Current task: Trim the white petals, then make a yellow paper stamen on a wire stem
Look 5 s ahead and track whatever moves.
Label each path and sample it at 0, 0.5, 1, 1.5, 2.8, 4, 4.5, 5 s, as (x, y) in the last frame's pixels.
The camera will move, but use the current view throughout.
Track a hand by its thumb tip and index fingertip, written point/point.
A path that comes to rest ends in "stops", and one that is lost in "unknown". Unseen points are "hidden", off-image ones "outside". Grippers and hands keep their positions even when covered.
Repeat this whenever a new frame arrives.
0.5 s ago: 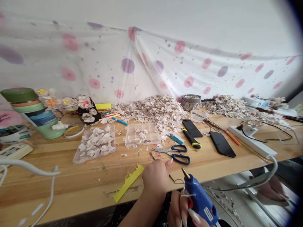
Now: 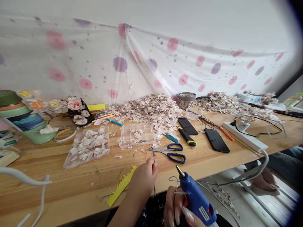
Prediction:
blue hot glue gun: (195, 197) (177, 191) (161, 186) (160, 184) (165, 187) (166, 186) (166, 189) (168, 190)
brown wire stem: (154, 166) (135, 176) (132, 177) (132, 176) (135, 178) (134, 176) (132, 178) (131, 178)
left hand: (153, 165)/(155, 172) (136, 179)/(138, 187) (134, 178)/(133, 191) (133, 178)/(132, 190) (134, 180)/(137, 186) (131, 175)/(135, 187) (131, 175)/(134, 192) (130, 175)/(133, 194)

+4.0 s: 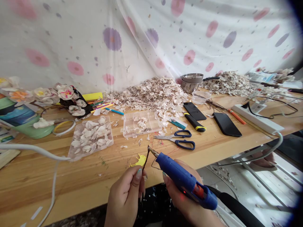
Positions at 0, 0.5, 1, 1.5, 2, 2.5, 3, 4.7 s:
blue hot glue gun: (182, 178) (181, 181) (182, 181) (183, 181) (183, 182) (181, 182) (147, 159) (20, 160)
brown wire stem: (143, 168) (142, 171) (141, 171) (142, 172) (143, 171) (140, 169) (89, 167) outside
left hand: (140, 168)/(145, 179) (140, 168)/(145, 184) (139, 168)/(144, 186) (139, 168)/(144, 184) (139, 169)/(144, 187) (138, 167)/(141, 185) (85, 169)/(98, 167) outside
right hand: (167, 170)/(174, 184) (167, 170)/(174, 184) (166, 171)/(171, 182) (168, 170)/(173, 183) (168, 171)/(172, 184) (165, 172)/(172, 188) (131, 176)/(138, 175) (29, 179)/(27, 158)

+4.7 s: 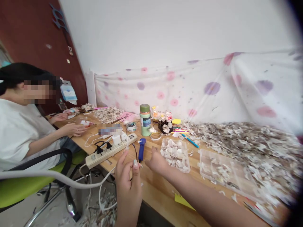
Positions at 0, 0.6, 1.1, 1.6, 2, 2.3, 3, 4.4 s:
brown wire stem: (137, 161) (219, 190) outside hidden outside outside outside outside
yellow fringed paper strip: (186, 202) (186, 202) (178, 201) (182, 210) outside outside outside outside
left hand: (136, 162)/(141, 167) (212, 193)/(218, 197) (178, 186)/(176, 181) (187, 209)/(185, 202) outside outside outside outside
right hand: (146, 161)/(147, 149) (220, 208)/(211, 210) outside unknown

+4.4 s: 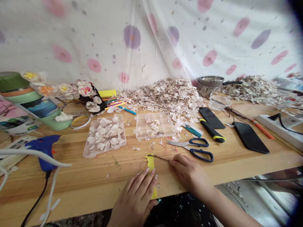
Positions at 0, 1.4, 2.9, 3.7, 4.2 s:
brown wire stem: (167, 160) (170, 157) (161, 172) (163, 171) (166, 173)
yellow fringed paper strip: (152, 177) (152, 169) (146, 156) (143, 153) (146, 157)
left hand: (157, 197)/(158, 177) (138, 176)/(134, 158) (166, 171)/(168, 180) (166, 172)/(169, 183) (169, 176)/(174, 182)
right hand: (173, 163)/(169, 166) (178, 160)/(174, 161) (167, 158)/(163, 157) (168, 161)/(163, 160) (168, 163)/(166, 163)

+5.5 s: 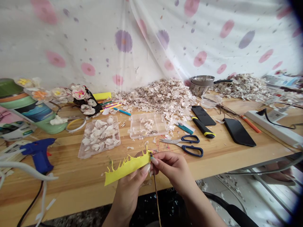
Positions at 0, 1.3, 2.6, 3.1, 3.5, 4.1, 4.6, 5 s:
brown wire stem: (155, 180) (155, 173) (156, 160) (158, 157) (158, 158) (159, 162) stops
yellow fringed paper strip: (128, 168) (131, 166) (127, 161) (131, 160) (130, 161) (130, 155) (128, 162) (129, 165)
left hand: (147, 163)/(149, 151) (142, 154)/(143, 144) (132, 150)/(134, 137) (128, 154)/(132, 141) (127, 156)/(130, 143) (126, 154)/(133, 142) (137, 156)/(141, 152) (139, 155)/(139, 147)
right hand: (152, 160)/(151, 165) (154, 155)/(147, 148) (155, 160)/(150, 171) (157, 159)/(152, 171) (155, 159)/(158, 178) (156, 161)/(150, 169) (156, 163)/(149, 160) (158, 163)/(152, 154)

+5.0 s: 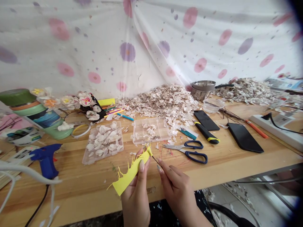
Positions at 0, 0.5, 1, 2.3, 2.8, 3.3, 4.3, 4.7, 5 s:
brown wire stem: (162, 168) (159, 170) (158, 175) (159, 171) (157, 175) (156, 174) (149, 167) (154, 167) (157, 167)
yellow fringed paper strip: (133, 172) (131, 177) (137, 188) (132, 180) (133, 180) (132, 179) (124, 165) (132, 166) (138, 164)
left hand: (142, 161)/(142, 153) (141, 165)/(141, 155) (145, 175)/(138, 159) (136, 169)/(140, 155) (130, 172)/(137, 152) unknown
right hand: (161, 170)/(155, 160) (158, 170)/(155, 187) (155, 175)/(149, 183) (159, 172)/(154, 183) (156, 175)/(155, 185) (157, 174)/(157, 185) (150, 173)/(147, 179) unknown

